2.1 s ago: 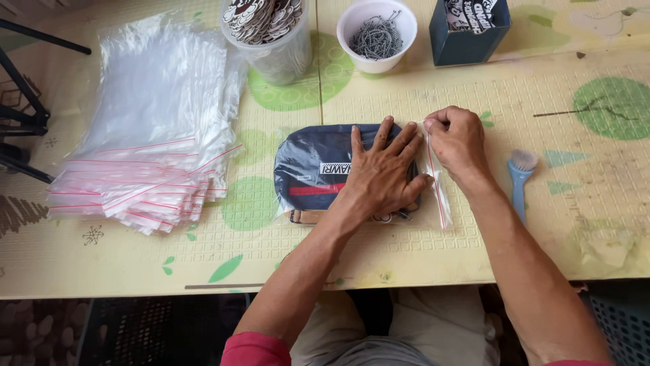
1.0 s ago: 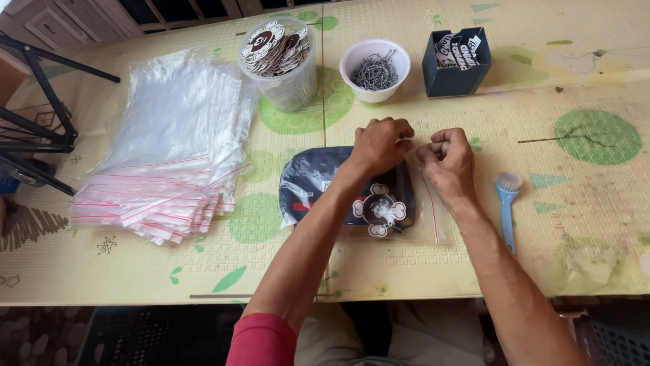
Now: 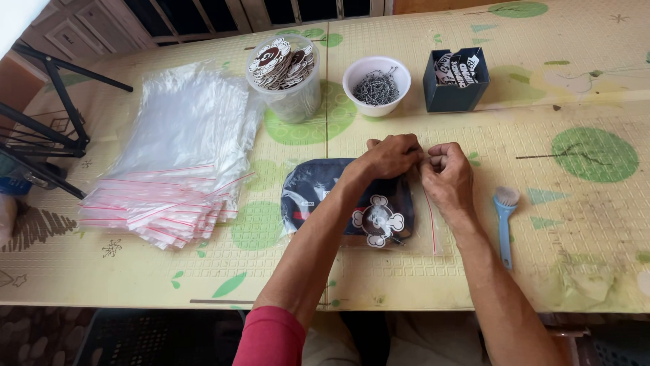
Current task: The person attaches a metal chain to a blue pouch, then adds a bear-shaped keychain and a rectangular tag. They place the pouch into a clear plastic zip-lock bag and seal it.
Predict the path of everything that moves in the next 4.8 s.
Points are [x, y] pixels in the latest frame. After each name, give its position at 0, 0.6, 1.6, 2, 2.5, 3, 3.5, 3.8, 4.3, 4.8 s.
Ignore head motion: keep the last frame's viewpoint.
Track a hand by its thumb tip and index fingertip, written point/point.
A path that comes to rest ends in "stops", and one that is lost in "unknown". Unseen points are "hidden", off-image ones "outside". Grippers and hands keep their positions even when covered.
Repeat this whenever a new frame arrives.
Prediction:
left hand: [419, 152]/[418, 158] [422, 154]/[424, 153] [420, 152]/[418, 141] [417, 156]/[414, 141] [416, 157]/[415, 145] [423, 155]/[419, 142] [424, 153]/[420, 144] stops
right hand: [426, 164]/[431, 155] [426, 164]/[433, 152] [425, 161]/[433, 154] [422, 158]/[431, 151] [421, 155]/[432, 148] [424, 162]/[435, 154] [425, 168]/[437, 162] [424, 173]/[436, 166] [424, 179]/[438, 173] [427, 197]/[441, 190]

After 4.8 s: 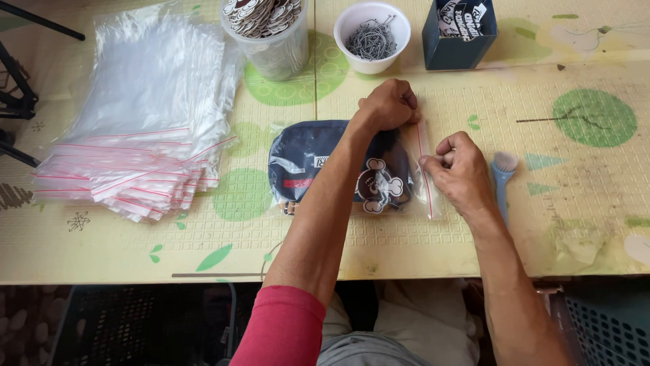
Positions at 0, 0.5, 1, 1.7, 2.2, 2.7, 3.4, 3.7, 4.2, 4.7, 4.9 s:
right hand: [424, 163]/[439, 155] [426, 175]/[442, 168] [427, 182]/[443, 176] [428, 200]/[445, 195] [424, 210]/[445, 197] [423, 119]/[435, 112] [425, 133]/[433, 121] [425, 167]/[431, 155] [431, 132]/[435, 137] [421, 128]/[419, 132] [422, 147]/[420, 155]

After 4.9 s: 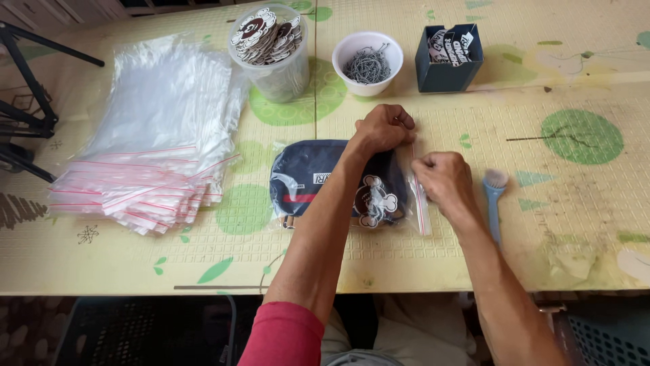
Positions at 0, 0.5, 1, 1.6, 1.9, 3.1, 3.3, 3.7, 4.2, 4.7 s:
left hand: [415, 135]/[414, 124] [414, 137]/[415, 129] [418, 133]/[417, 128] [414, 133]/[414, 126] [413, 135]/[412, 128] [409, 163]/[406, 157] [415, 166]/[405, 162] [394, 172]/[390, 152] [401, 172]/[391, 158] [407, 182]/[397, 166]
right hand: [415, 162]/[414, 169] [414, 223]/[414, 236] [419, 144]/[419, 153] [411, 174]/[414, 182] [416, 195]/[416, 207] [427, 171]/[429, 168] [417, 177]/[419, 169] [406, 185]/[416, 174] [414, 178]/[417, 176] [413, 182]/[416, 177]

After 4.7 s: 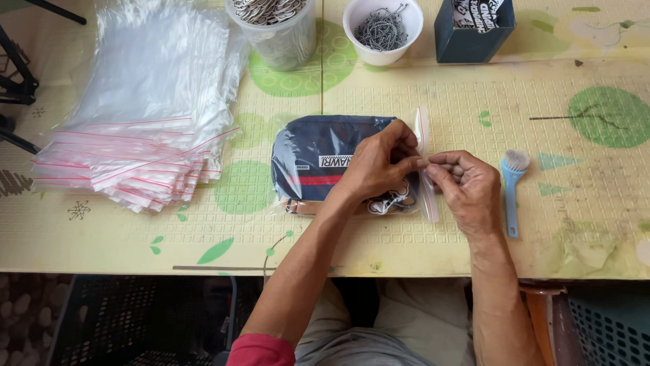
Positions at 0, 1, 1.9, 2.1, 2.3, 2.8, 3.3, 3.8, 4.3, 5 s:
left hand: [424, 165]/[414, 147] [429, 153]/[412, 145] [416, 160]/[409, 144] [414, 154]/[408, 139] [406, 144]/[406, 133] [410, 125]/[416, 115] [419, 111]/[424, 99] [419, 111]/[422, 94] [419, 110]/[423, 92] [426, 106]/[432, 97]
right hand: [430, 165]/[434, 159] [428, 161]/[431, 155] [431, 174]/[431, 165] [437, 176]/[435, 168] [435, 178]/[431, 168] [429, 119]/[441, 111] [433, 115]/[444, 105] [431, 108]/[441, 97] [427, 110]/[439, 101] [426, 116]/[436, 110]

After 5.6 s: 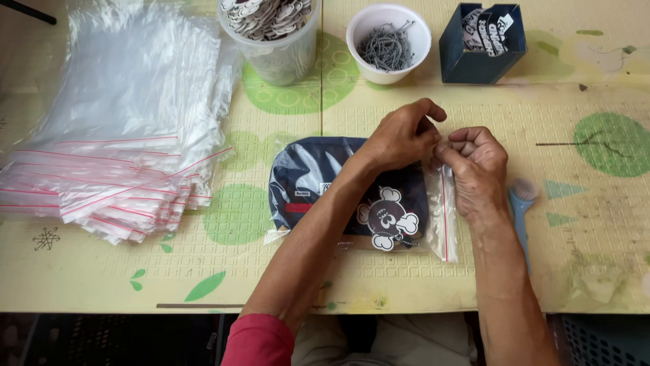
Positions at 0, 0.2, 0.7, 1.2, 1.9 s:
right hand: [432, 143]/[449, 133] [433, 141]/[438, 137] [431, 142]/[431, 145] [436, 145]/[435, 142] [437, 151]/[448, 142]

